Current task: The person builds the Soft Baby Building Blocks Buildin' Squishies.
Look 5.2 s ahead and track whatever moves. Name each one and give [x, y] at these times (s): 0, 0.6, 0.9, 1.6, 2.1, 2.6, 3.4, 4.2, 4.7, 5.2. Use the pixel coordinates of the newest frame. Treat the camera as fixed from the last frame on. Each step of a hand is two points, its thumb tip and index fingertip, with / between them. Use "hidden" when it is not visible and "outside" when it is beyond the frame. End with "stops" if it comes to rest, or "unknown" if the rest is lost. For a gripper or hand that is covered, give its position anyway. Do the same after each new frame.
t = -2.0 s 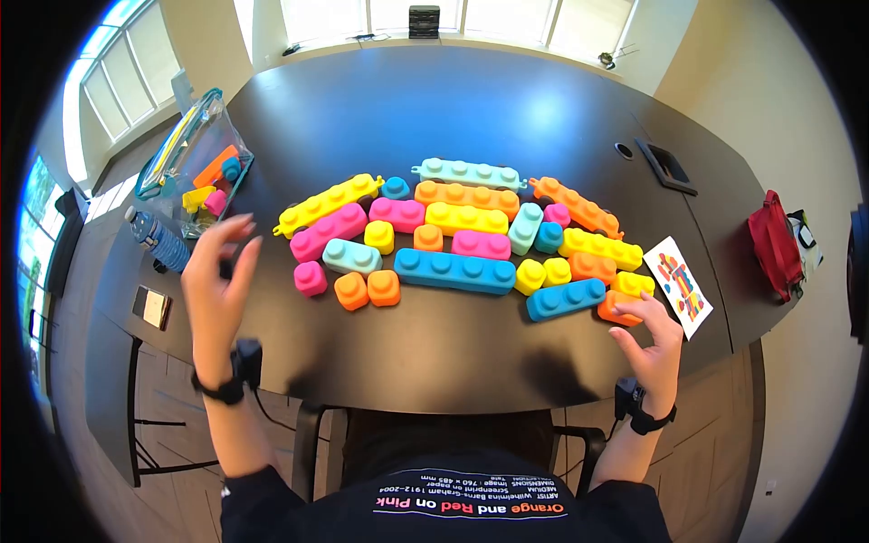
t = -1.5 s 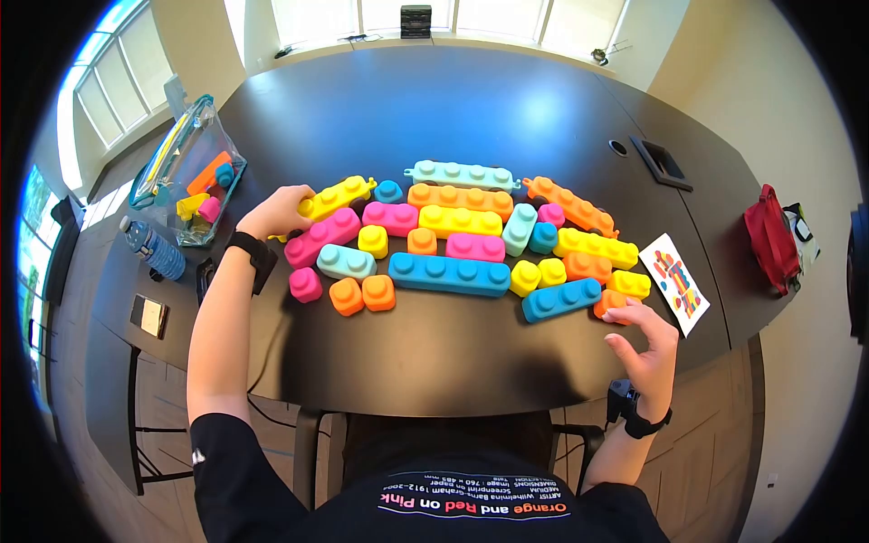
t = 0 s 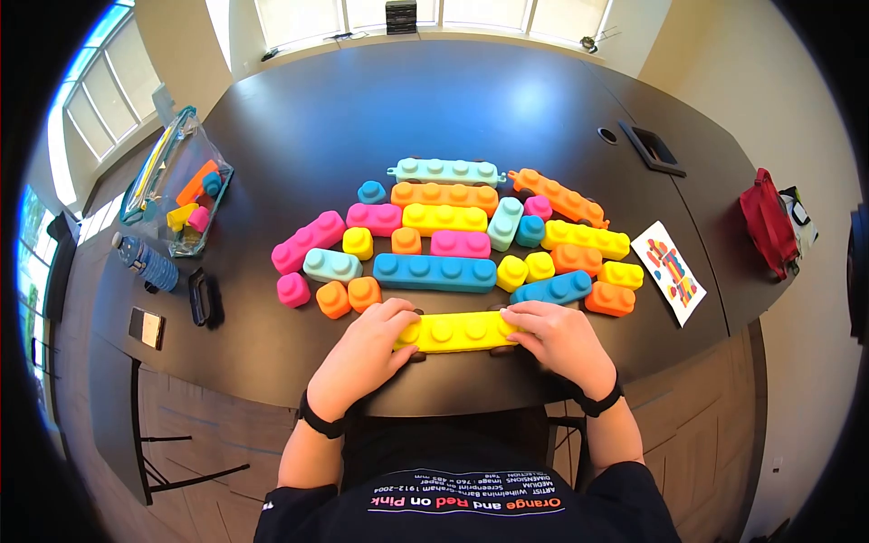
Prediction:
yellow wheeled base block: [458, 331] [453, 330] [450, 329] [449, 330] [451, 329] [454, 329] [451, 329] [447, 330] [450, 344] [447, 345]
pink one-stud block: [293, 291] [293, 291] [291, 290] [393, 326] [403, 325] stops
pink three-stud block: [308, 242] [308, 242] [308, 242] [308, 242] [308, 242] [308, 242] [308, 239] [451, 290] [478, 322] [472, 324]
left hand: [413, 349]/[417, 318] [342, 314]/[339, 270] [292, 304]/[285, 268] [392, 341]/[396, 306] [403, 341]/[409, 306] [404, 339]/[410, 306] [293, 256]/[286, 220] [409, 317]/[418, 264] [403, 338]/[402, 303] [402, 336]/[397, 308]
right hand: [515, 334]/[505, 311] [515, 333]/[509, 312] [513, 333]/[508, 311] [512, 334]/[506, 311] [511, 333]/[504, 313] [510, 335]/[503, 311] [511, 334]/[504, 311] [490, 312]/[493, 252] [507, 340]/[506, 298] [494, 336]/[492, 303]

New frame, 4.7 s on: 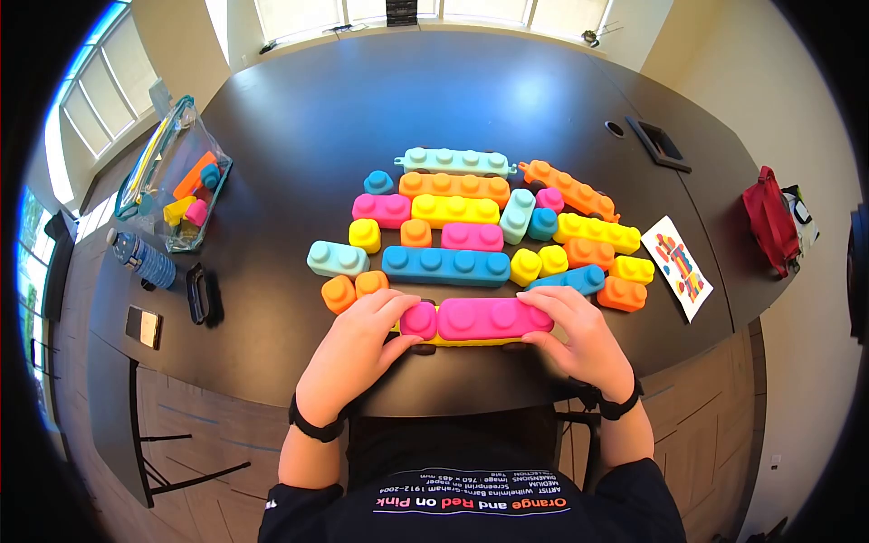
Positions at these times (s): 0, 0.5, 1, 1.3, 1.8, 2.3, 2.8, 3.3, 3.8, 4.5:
yellow one-stud block: [364, 235] [364, 235] [364, 235] [364, 235] [364, 235] [364, 235] [366, 226] [445, 314] stops
left hand: [416, 336]/[416, 299] [415, 333]/[411, 304] [413, 333]/[406, 305] [408, 333]/[402, 302] [415, 334]/[403, 307] [363, 244]/[362, 225] [357, 232]/[355, 210] [440, 329]/[447, 294] [440, 325]/[452, 297] [451, 342]/[455, 295]
right hand: [524, 336]/[524, 293] [510, 333]/[509, 299] [505, 331]/[507, 301] [509, 332]/[509, 301] stops

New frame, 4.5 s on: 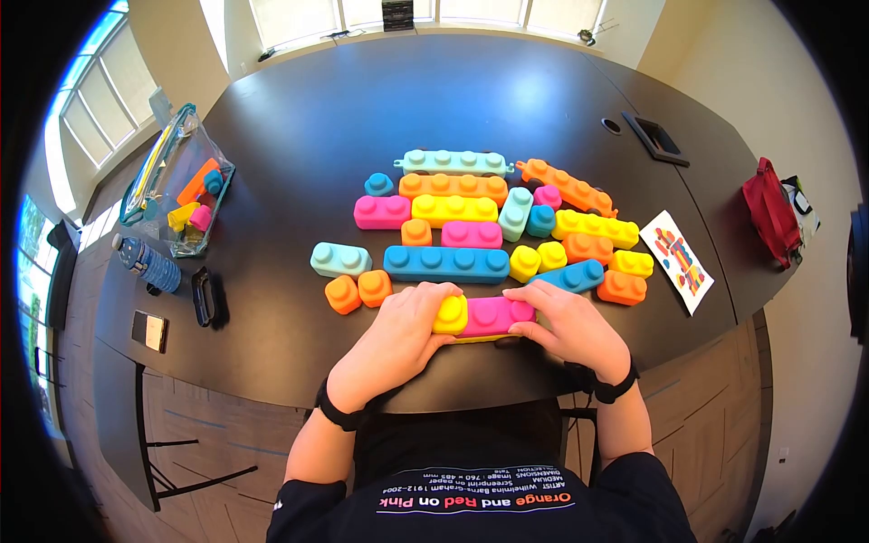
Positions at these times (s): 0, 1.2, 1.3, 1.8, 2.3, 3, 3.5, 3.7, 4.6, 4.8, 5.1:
pink three-stud block: [486, 316] [483, 317] [483, 317] [482, 317] [480, 318] [482, 327] [481, 327] [477, 327] [469, 328] [476, 328] [479, 329]
yellow one-stud block: [451, 314] [442, 314] [442, 315] [439, 314] [435, 310] [440, 304] [441, 304] [428, 318] stops
mint two-stud block: [516, 213] [516, 213] [516, 213] [512, 215] [510, 281] [496, 301] [497, 301] [495, 302] [486, 304] [498, 304] [499, 304]
orange one-stud block: [342, 295] [342, 295] [342, 295] [342, 295] [342, 295] [342, 295] [342, 295] [342, 295] [438, 285] [469, 295] [469, 300]
left hand: [452, 337]/[455, 291] [445, 332]/[448, 289] [446, 332]/[449, 290] [445, 333]/[448, 289] [443, 331]/[447, 287] [442, 328]/[445, 283] [442, 324]/[442, 284] [430, 333]/[427, 274] [433, 301]/[433, 250] [461, 310]/[477, 267] [463, 317]/[480, 274]
right hand: [513, 326]/[510, 293] [529, 293]/[529, 263] [537, 245]/[545, 229] [509, 215]/[526, 204] [551, 281]/[537, 256] [513, 312]/[511, 291] [508, 313]/[504, 274] [509, 323]/[508, 272] [503, 324]/[502, 276] stops

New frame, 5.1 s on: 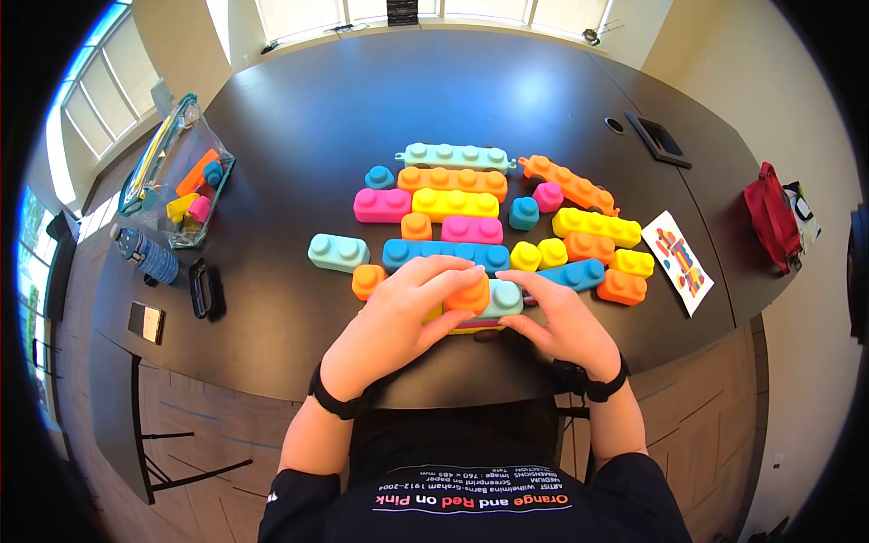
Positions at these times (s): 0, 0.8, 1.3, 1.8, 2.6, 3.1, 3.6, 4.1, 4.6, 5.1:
yellow wheeled base block: [462, 331] [435, 332] [445, 337] [445, 332] [450, 333] [363, 282] [296, 238] [315, 250] [326, 245] [321, 252]
pink one-stud block: [391, 309] [391, 309] [390, 309] [389, 309] [398, 318] [311, 277] [252, 247] [273, 262] [280, 254] [272, 260]
pink three-stud block: [478, 324] [454, 325] [456, 331] [457, 326] [458, 326] [368, 272] [297, 226] [317, 238] [328, 234] [330, 234]
yellow one-stud block: [432, 314] [432, 314] [432, 314] [420, 302] [423, 303] [340, 279] [257, 225] [277, 237] [288, 231] [288, 233]
mint two-stud block: [498, 300] [495, 301] [494, 311] [476, 319] [478, 320] [379, 259] [300, 208] [322, 220] [333, 215] [333, 215]
orange one-stud block: [468, 295] [465, 297] [465, 297] [465, 293] [469, 294] [393, 265] [276, 195] [296, 205] [306, 198] [306, 200]
orange one-stud block: [368, 281] [371, 265] [483, 252] [509, 293] [513, 293] [457, 251] [305, 176] [325, 185] [336, 179] [337, 180]
left hand: [462, 312]/[481, 269] [358, 266]/[360, 242] [479, 269]/[481, 206] [404, 320]/[409, 274] [418, 332]/[423, 285] [355, 298]/[344, 245] [272, 250]/[256, 216] [293, 265]/[273, 232] [308, 255]/[285, 224] [295, 236]/[264, 192]
right hand: [502, 320]/[501, 272] [504, 320]/[502, 272] [487, 276]/[491, 218] [510, 309]/[511, 268] [500, 326]/[497, 279] [497, 294]/[503, 236] [513, 307]/[513, 282] [510, 313]/[509, 290] [521, 318]/[517, 297] [560, 234]/[564, 209]

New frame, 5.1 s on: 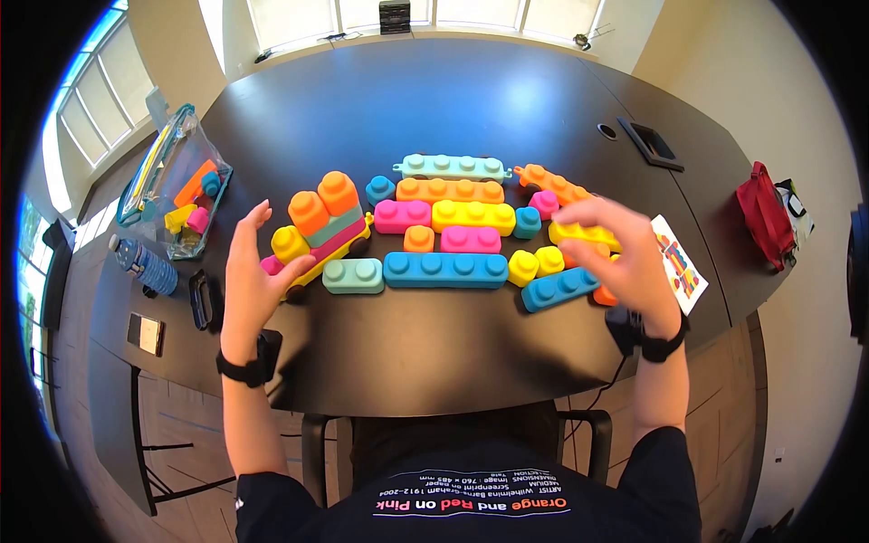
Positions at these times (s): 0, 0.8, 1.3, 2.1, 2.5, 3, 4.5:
mint wheeled base block: [452, 167] [447, 166] [477, 243] [469, 324] [469, 322] [470, 322] [468, 339]
orange four-stud block: [449, 191] [449, 191] [449, 191] [449, 191] [449, 191] [449, 191] [470, 315]
left hand: [297, 249]/[266, 205] [378, 308]/[366, 287] [395, 309]/[369, 248] [428, 349]/[432, 310] [422, 350]/[427, 311] [422, 351]/[429, 310] [413, 328]/[413, 297]
right hand: [558, 244]/[562, 219] [471, 178]/[463, 156] [524, 281]/[504, 225] [501, 338]/[492, 301] [514, 326]/[514, 310] [504, 206]/[512, 191] [527, 315]/[532, 293]

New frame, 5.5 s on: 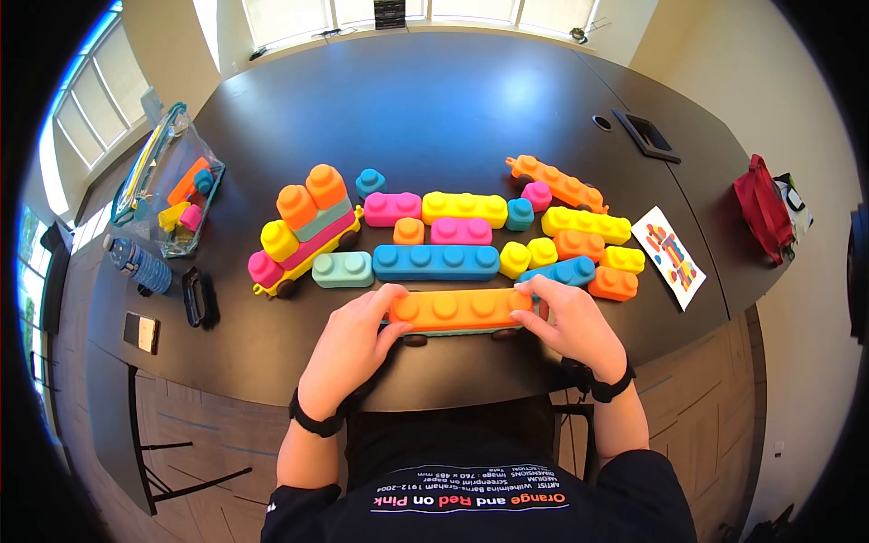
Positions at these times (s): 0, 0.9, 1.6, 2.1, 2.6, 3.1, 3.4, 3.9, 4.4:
blue one-stud block: [369, 182] hidden [415, 178] [398, 307] [404, 309] stops
yellow three-stud block: [464, 208] [464, 208] [464, 208] [464, 208] [464, 208] [464, 208] [464, 208] [477, 194] [479, 297]
left hand: [405, 323]/[401, 293] [397, 176]/[391, 168] [407, 172]/[417, 161] [391, 314]/[406, 285] [417, 332]/[417, 285] stops
right hand: [516, 314]/[522, 290] [511, 314]/[517, 293] [513, 314]/[519, 292] [510, 313]/[517, 291] [512, 312]/[518, 288] [514, 305]/[521, 285] [501, 219]/[506, 201] [507, 187]/[514, 172] [522, 297]/[519, 271]

